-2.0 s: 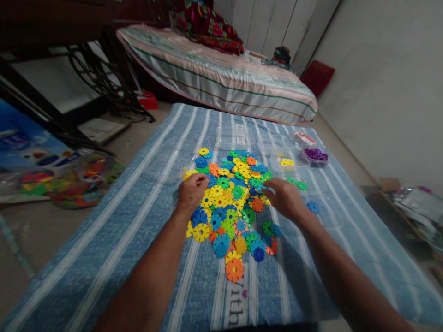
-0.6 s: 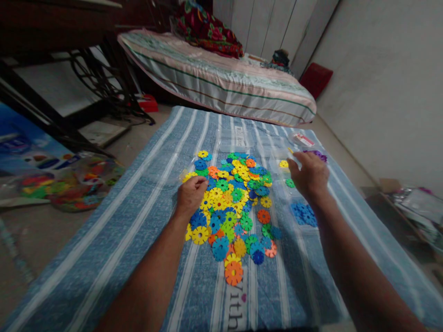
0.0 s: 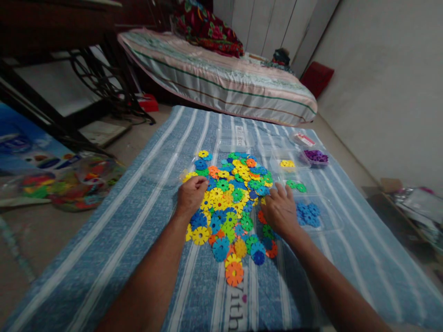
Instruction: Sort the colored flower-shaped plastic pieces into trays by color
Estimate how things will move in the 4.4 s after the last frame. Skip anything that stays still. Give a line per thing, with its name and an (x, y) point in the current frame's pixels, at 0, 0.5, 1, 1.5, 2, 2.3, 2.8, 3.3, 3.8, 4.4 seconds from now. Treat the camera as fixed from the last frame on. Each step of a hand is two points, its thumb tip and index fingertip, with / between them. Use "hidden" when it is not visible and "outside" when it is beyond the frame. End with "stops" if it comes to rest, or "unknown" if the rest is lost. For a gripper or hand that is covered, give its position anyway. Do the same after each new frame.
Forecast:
yellow flower piece: (263, 200) (262, 201) (266, 211) (262, 210) (264, 220) (299, 155) hidden hidden hidden hidden
yellow flower piece: (233, 260) (233, 260) (233, 260) (233, 260) (233, 260) (233, 260) (233, 260) (238, 262) (244, 264) (242, 260)
large orange flower piece: (235, 273) (235, 273) (235, 273) (235, 273) (235, 273) (235, 273) (235, 273) (234, 272) (246, 271) hidden
right hand: (264, 202)/(266, 203) (267, 205)/(265, 208) (280, 184)/(278, 189) (265, 211)/(265, 213) (265, 216)/(264, 218) (296, 160)/(295, 160) (237, 260)/(235, 253) (233, 278)/(230, 255) (243, 270)/(251, 268) (247, 264)/(243, 262)

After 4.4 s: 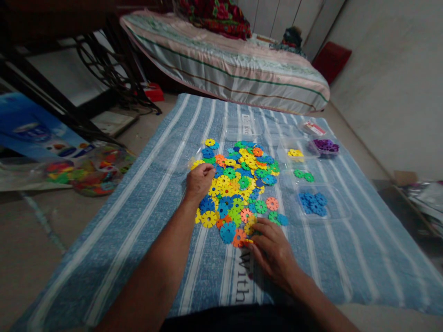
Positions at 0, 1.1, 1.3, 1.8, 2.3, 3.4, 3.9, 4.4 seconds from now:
yellow flower piece: (247, 242) (268, 196) (301, 146) hidden hidden hidden hidden hidden
yellow flower piece: (250, 228) (250, 228) (250, 228) (250, 228) (250, 228) (252, 220) (252, 216) (254, 220)
right hand: (252, 245)/(248, 244) (274, 196)/(271, 201) (303, 151)/(302, 148) (275, 212)/(270, 217) (264, 223)/(265, 228) (244, 232)/(248, 219) (252, 222)/(247, 222) (255, 225)/(251, 228)

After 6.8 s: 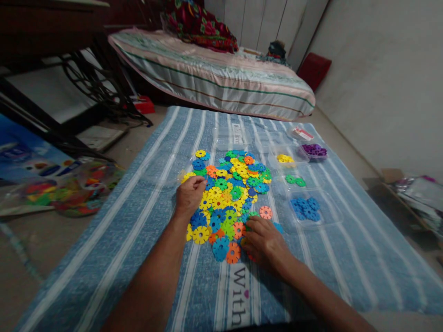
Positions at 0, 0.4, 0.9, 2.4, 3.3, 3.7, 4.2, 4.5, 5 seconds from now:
yellow flower piece: (242, 243) (245, 236) (287, 158) hidden hidden hidden hidden hidden hidden
large blue flower piece: (221, 248) (221, 248) (221, 248) (230, 240) hidden hidden (226, 217) (224, 218) (277, 201)
right hand: (243, 242)/(243, 240) (245, 235)/(248, 241) (287, 163)/(286, 166) (235, 239)/(231, 230) (240, 230)/(241, 231) (242, 229)/(242, 231) (225, 234)/(221, 230) (227, 222)/(224, 214) (277, 208)/(276, 208)

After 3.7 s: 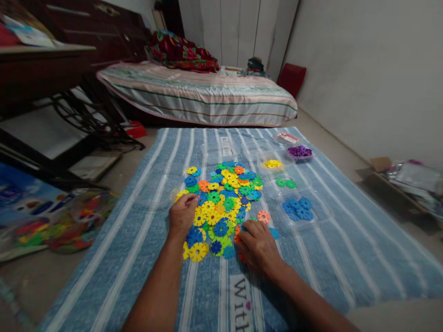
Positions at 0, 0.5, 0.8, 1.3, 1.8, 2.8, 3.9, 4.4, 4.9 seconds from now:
large blue flower piece: hidden (222, 230) (221, 231) (268, 207) hidden hidden hidden hidden hidden
blue flower piece: hidden hidden hidden hidden hidden hidden (243, 215) (243, 214) (265, 202)
right hand: (239, 240)/(240, 242) (223, 248)/(218, 244) (224, 235)/(220, 227) (268, 214)/(267, 214) (231, 226)/(232, 222) (233, 231)/(229, 231) (247, 217)/(241, 216) (245, 218)/(242, 219) (266, 209)/(262, 211)

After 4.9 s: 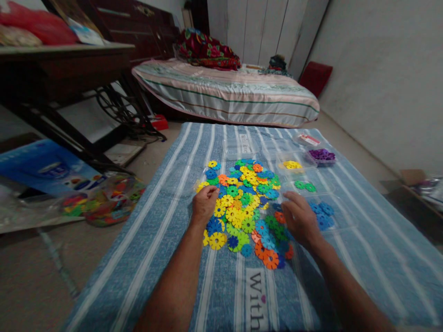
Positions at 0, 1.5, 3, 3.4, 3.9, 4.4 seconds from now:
large dark blue flower piece: (214, 226) (217, 231) (326, 210) hidden hidden hidden
right hand: (285, 206)/(280, 208) (223, 238)/(221, 227) (329, 205)/(329, 209) (283, 221)/(279, 219) (237, 234)/(240, 227) (249, 217)/(249, 222)

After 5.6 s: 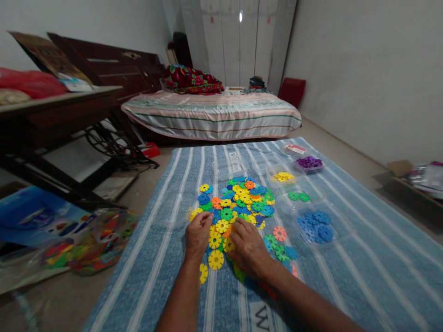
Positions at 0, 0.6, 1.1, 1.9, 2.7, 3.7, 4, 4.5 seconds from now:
yellow flower piece: (230, 231) (279, 175) hidden hidden hidden hidden hidden hidden
yellow flower piece: hidden hidden (235, 243) (263, 190) hidden hidden hidden hidden
yellow flower piece: hidden hidden hidden hidden (223, 228) (223, 228) (223, 228) (234, 213)
right hand: (231, 251)/(228, 241) (276, 177)/(275, 178) (236, 249)/(238, 242) (264, 191)/(265, 194) (238, 249)/(236, 242) (243, 229)/(242, 232) (227, 236)/(225, 228) (235, 219)/(234, 224)

